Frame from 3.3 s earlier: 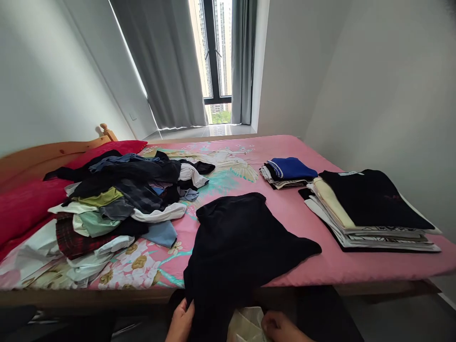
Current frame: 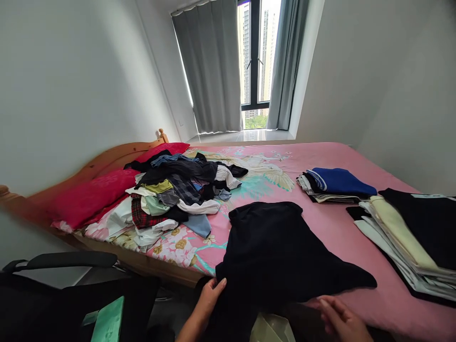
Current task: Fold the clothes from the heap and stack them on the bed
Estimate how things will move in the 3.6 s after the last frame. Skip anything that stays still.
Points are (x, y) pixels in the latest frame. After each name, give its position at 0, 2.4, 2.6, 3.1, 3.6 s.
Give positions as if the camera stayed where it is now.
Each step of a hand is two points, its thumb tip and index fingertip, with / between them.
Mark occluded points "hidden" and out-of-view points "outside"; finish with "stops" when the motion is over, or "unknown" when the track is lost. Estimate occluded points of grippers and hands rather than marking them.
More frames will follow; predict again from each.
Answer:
black T-shirt with red heart print: (278, 258) (331, 245) (307, 241) (292, 262) (288, 266)
left hand: (226, 277)/(226, 282) (222, 201)/(218, 189) (220, 190)/(219, 189) (252, 238)/(249, 231) (243, 250)/(242, 243)
right hand: (319, 300)/(319, 301) outside outside (334, 235)/(325, 230) (317, 235)/(316, 218)

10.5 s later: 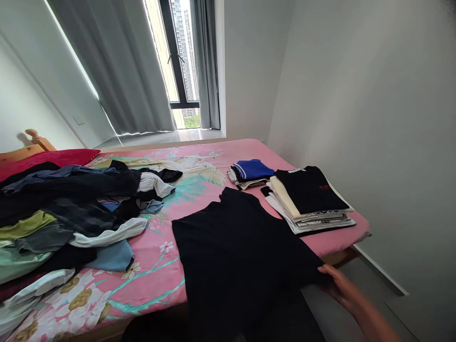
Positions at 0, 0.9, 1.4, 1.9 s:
black T-shirt with red heart print: (239, 261) hidden hidden (220, 183)

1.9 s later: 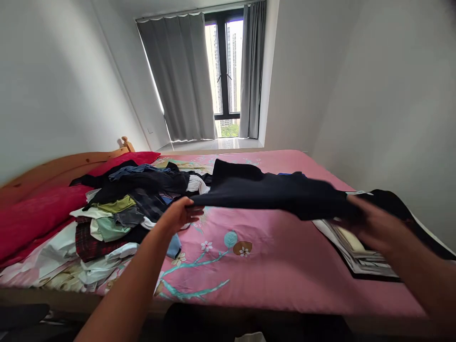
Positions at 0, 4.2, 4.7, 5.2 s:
black T-shirt with red heart print: (267, 193) (247, 244) (249, 259) (248, 239)
right hand: (348, 196)/(340, 196) (312, 284)/(315, 297) (329, 307)/(318, 311) (307, 243)/(303, 246)

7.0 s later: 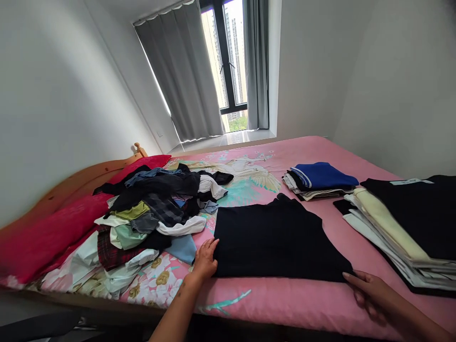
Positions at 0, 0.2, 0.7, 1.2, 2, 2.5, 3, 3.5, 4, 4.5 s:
black T-shirt with red heart print: (272, 240) (270, 240) (270, 239) (270, 241) (270, 246) (272, 254) (272, 251) stops
left hand: (213, 261)/(218, 241) (215, 254)/(220, 242) (220, 252)/(214, 256) (217, 258)/(210, 265) (210, 266)/(208, 272) (221, 276)/(222, 270) (238, 278)/(240, 261) (243, 284)/(239, 261) (258, 286)/(265, 277) (307, 269)/(320, 267)

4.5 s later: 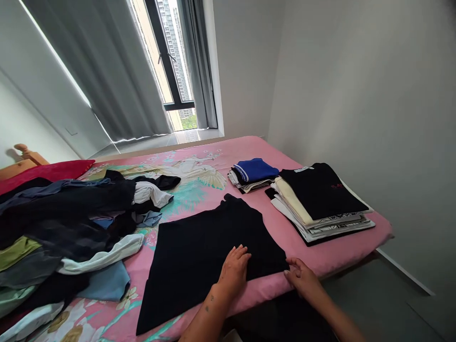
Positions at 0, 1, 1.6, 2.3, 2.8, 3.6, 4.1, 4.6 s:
black T-shirt with red heart print: (212, 255) (212, 253) (212, 248) (211, 251) (211, 251) (215, 256) (218, 264) (220, 263)
left hand: (243, 262)/(253, 256) (252, 252)/(259, 241) (254, 225)/(254, 224) (244, 259)/(255, 257) (237, 277)/(241, 255) (143, 334)/(165, 304) (182, 319)/(196, 298) (151, 314)/(155, 291)
right hand: (286, 270)/(285, 263) (281, 266)/(281, 267) (283, 262)/(282, 269) (278, 263)/(273, 258) (260, 272)/(251, 253) (288, 271)/(270, 264) (255, 278)/(243, 267) (252, 266)/(244, 255)

